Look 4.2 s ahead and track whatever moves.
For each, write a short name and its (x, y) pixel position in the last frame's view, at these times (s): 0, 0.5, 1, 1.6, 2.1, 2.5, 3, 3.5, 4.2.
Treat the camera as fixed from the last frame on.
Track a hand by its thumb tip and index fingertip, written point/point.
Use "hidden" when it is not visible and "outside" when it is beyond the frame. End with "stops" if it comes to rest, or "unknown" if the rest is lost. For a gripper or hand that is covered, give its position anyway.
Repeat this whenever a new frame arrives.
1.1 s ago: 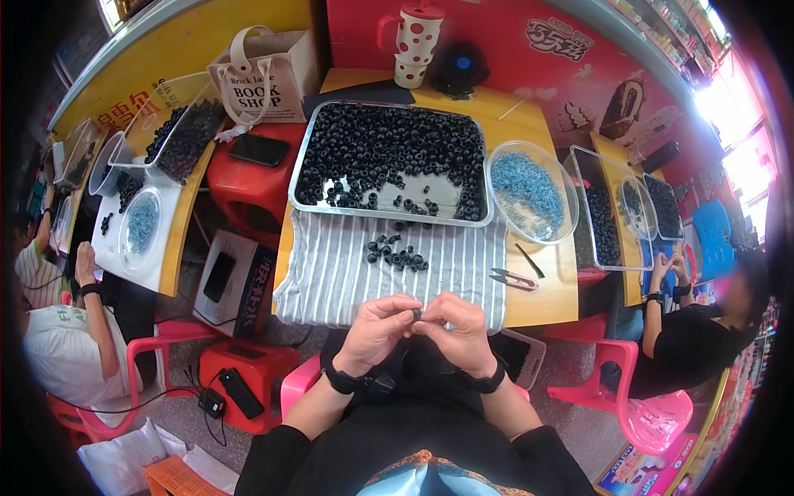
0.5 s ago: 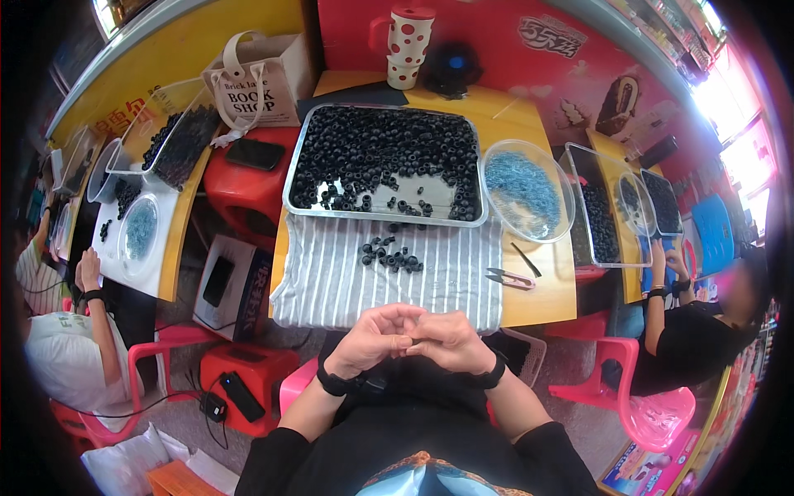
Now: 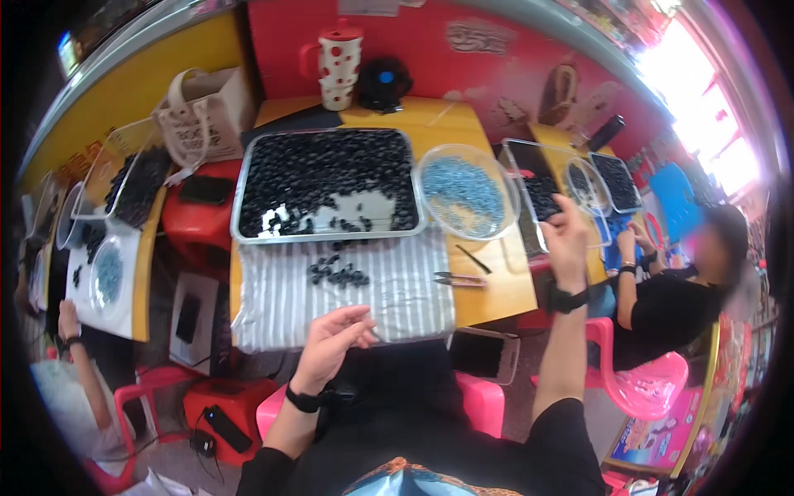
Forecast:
small black plastic cap: hidden (361, 277) (364, 319) (375, 328) (356, 313) (359, 319) stops
right hand: (541, 226)/(547, 207) (364, 283)/(366, 273) (370, 322)/(374, 321) (383, 330)/(382, 327) (384, 307)/(386, 303) (387, 302)/(391, 302) (370, 332)/(368, 327) (390, 318)/(387, 312) (375, 329)/(371, 321)

